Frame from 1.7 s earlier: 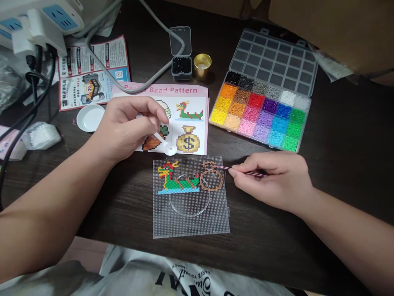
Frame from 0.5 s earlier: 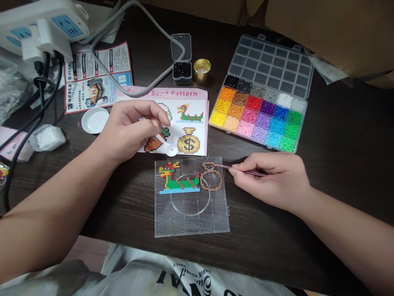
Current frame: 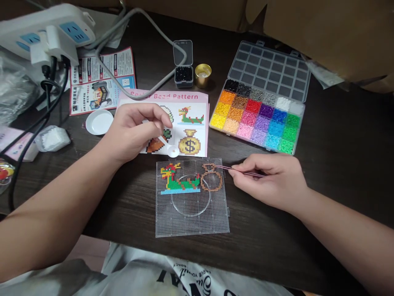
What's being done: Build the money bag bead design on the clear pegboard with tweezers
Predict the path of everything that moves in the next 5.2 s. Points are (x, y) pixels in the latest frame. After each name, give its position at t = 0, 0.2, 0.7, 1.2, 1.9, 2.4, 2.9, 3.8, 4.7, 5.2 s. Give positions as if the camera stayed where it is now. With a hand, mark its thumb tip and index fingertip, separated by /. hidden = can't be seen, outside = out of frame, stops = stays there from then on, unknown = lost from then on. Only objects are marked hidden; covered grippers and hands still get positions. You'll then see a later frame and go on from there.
right hand: (232, 172)/(238, 179) (233, 172)/(237, 177) (229, 173)/(234, 180) (228, 172)/(234, 179) (228, 173)/(233, 179) (229, 173)/(234, 180) (230, 173)/(235, 180) (227, 176)/(231, 180) stops

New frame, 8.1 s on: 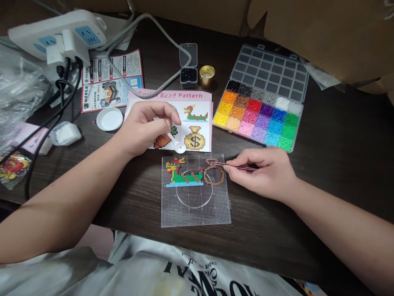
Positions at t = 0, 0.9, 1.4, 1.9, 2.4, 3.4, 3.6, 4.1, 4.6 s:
right hand: (227, 169)/(229, 174) (226, 169)/(227, 172) (225, 167)/(227, 171) (226, 166)/(227, 170) (225, 167)/(227, 171) (226, 167)/(228, 171) (227, 165)/(229, 169) (234, 165)/(237, 168) (233, 165)/(236, 169)

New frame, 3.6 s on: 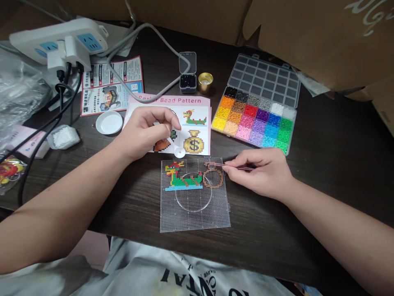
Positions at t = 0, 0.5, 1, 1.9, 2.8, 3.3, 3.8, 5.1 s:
pink tweezers: (233, 167) (240, 167) (239, 167) (240, 167) (241, 166) (239, 167) (239, 167) (231, 166)

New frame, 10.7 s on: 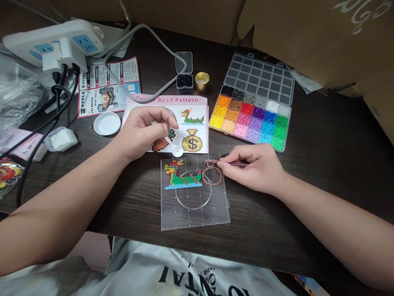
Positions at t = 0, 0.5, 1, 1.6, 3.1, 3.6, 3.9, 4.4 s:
pink tweezers: (228, 164) (228, 164) (229, 164) (231, 163) (232, 156) stops
small white plastic spoon: (172, 144) (171, 144) (171, 145) (171, 144) (181, 134) (181, 125) (175, 119) (187, 121)
left hand: (169, 134)/(175, 128) (169, 134)/(175, 128) (169, 134)/(175, 129) (168, 134)/(175, 128) (184, 134)/(189, 130) (177, 117)/(184, 116) (170, 107)/(175, 107) (184, 114)/(184, 118)
right hand: (219, 166)/(223, 170) (222, 168)/(224, 172) (222, 167)/(225, 172) (224, 166)/(226, 169) (225, 161)/(226, 159) (223, 161)/(224, 159) (225, 161)/(226, 162) (227, 162)/(226, 164)

